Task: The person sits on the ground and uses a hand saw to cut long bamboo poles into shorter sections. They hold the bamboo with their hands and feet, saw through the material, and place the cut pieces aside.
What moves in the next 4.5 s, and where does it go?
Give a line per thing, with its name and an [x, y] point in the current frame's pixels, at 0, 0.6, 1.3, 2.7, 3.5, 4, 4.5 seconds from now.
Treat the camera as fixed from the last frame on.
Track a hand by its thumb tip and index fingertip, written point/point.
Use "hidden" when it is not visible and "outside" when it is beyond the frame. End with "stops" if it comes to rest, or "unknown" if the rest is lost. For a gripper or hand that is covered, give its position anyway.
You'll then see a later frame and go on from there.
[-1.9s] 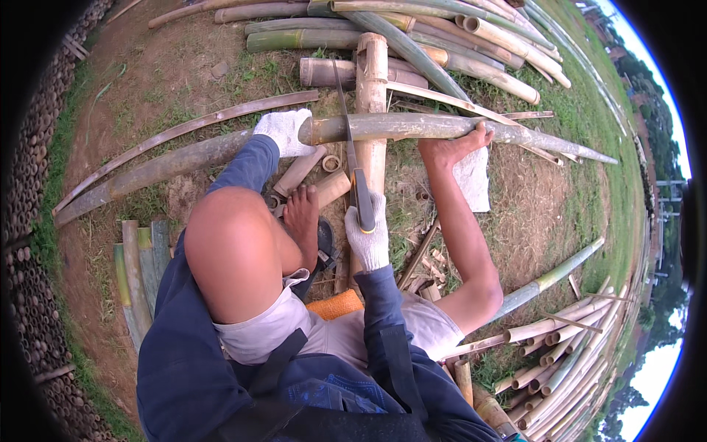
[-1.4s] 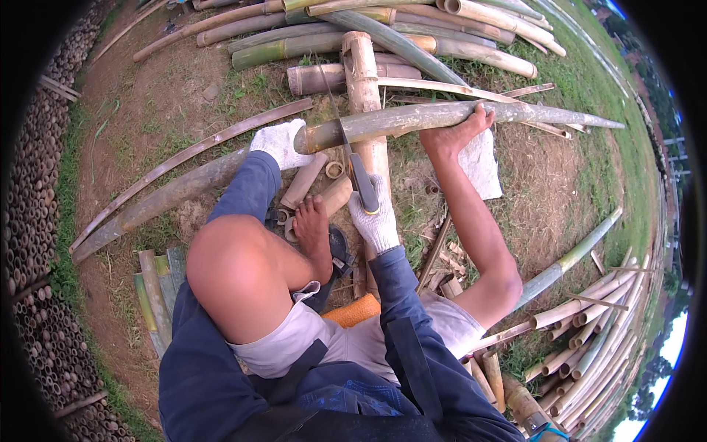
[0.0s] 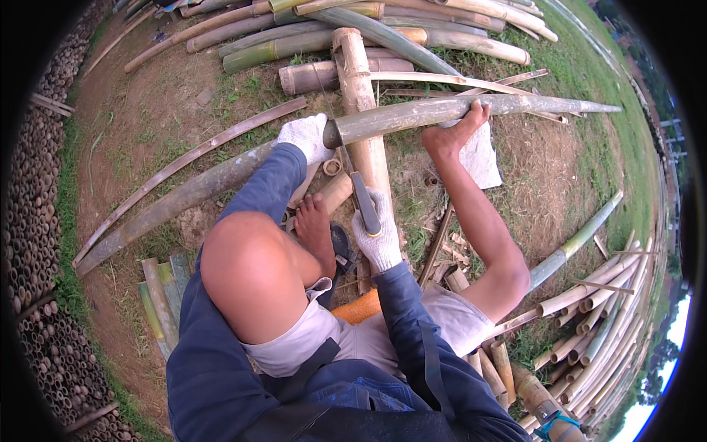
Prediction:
hand saw with yellow and black handle: [353, 171] [356, 187] [365, 217] [362, 215] [357, 210] [356, 203] [359, 197]
long tapering bamboo pole: [464, 106] [466, 104] [462, 105] [485, 104] [464, 101] [458, 97] [459, 94]
left hand: [330, 147]/[321, 127] [330, 143]/[319, 125] [328, 143]/[318, 125] [330, 150]/[317, 126] [329, 140]/[318, 120] [331, 136]/[317, 118] [326, 130]/[318, 115]
right hand: [361, 220]/[368, 198] [364, 239]/[373, 214] [373, 278]/[382, 251] [361, 278]/[376, 255] [366, 280]/[375, 258] [362, 280]/[375, 249] [364, 272]/[379, 241]

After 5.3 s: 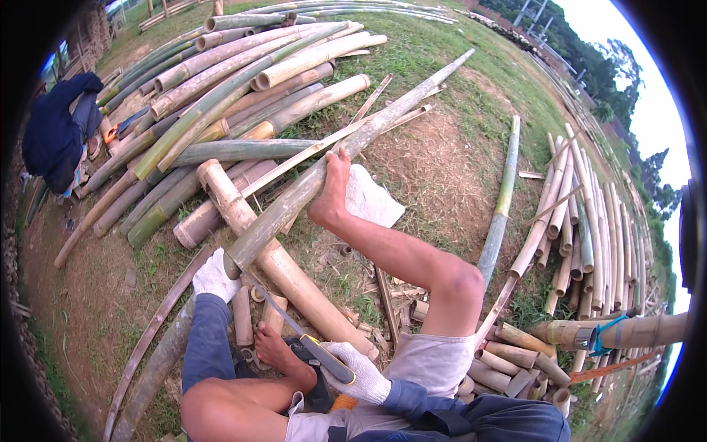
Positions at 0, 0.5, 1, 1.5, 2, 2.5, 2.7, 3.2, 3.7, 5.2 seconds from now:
long tapering bamboo pole: [342, 152] [347, 152] [344, 151] [343, 150] [344, 152] [341, 154] [337, 162] [339, 163] [336, 166] [342, 166]
mottled gray-brown bamboo section: [168, 348] [176, 341] [172, 350] [167, 356] [163, 363] [162, 365] [160, 369] [162, 368] [165, 366] [171, 366]
right hand: [323, 371]/[320, 346] [327, 371]/[323, 347] [324, 369]/[320, 345] [324, 368]/[322, 343] [326, 367]/[324, 344] [331, 367]/[328, 345] stops

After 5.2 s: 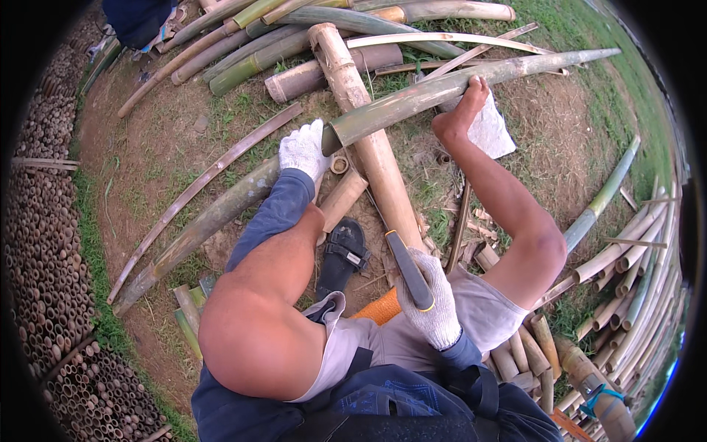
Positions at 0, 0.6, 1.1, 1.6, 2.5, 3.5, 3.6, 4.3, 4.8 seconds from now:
hand saw with yellow and black handle: [378, 210] [363, 191] [369, 216] [208, 267] [248, 408] stops
long tapering bamboo pole: [466, 80] [464, 81] [495, 77] stops
mottled gray-brown bamboo section: [215, 215] [215, 218] [209, 223] [209, 248] [215, 210] outside outside [178, 362] [178, 362]
left hand: [326, 147]/[319, 127] [327, 151]/[318, 124] [328, 161]/[316, 129] [348, 201]/[339, 163] [157, 271]/[164, 258] [266, 424]/[271, 409] [266, 415]/[276, 401] [254, 329]/[249, 338] [321, 195]/[308, 183]
right hand: [394, 269]/[403, 242] [383, 262]/[392, 228] [382, 287]/[385, 257] [365, 161]/[358, 155] [393, 76]/[391, 73] [203, 238]/[207, 229] [230, 219]/[232, 209] [406, 175]/[408, 158] [386, 227]/[390, 203]

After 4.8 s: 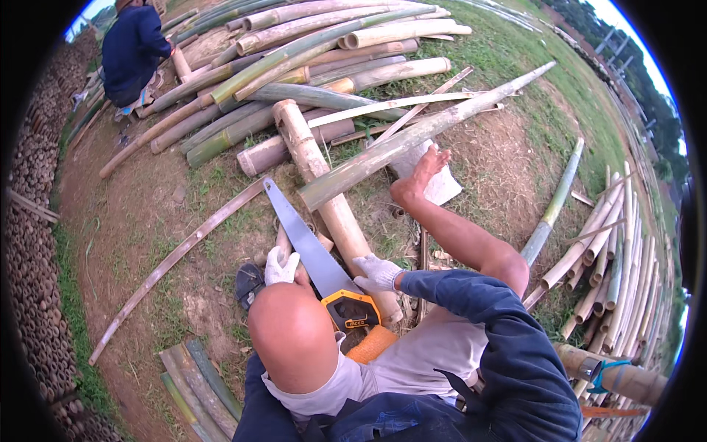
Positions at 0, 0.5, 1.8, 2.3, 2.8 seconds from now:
hand saw with yellow and black handle: [319, 263] [307, 259] [535, 122] [556, 152] [553, 145]
long tapering bamboo pole: [425, 130] [425, 130] [420, 136] [302, 192] [323, 184]
left hand: [292, 260]/[280, 250] [281, 241]/[284, 239] [284, 236]/[270, 208] [180, 306]/[150, 287] [322, 207]/[312, 173]
right hand: [355, 281]/[356, 260] [338, 286]/[332, 266] [537, 132]/[541, 120] [557, 160]/[554, 156] [563, 151]/[555, 144]

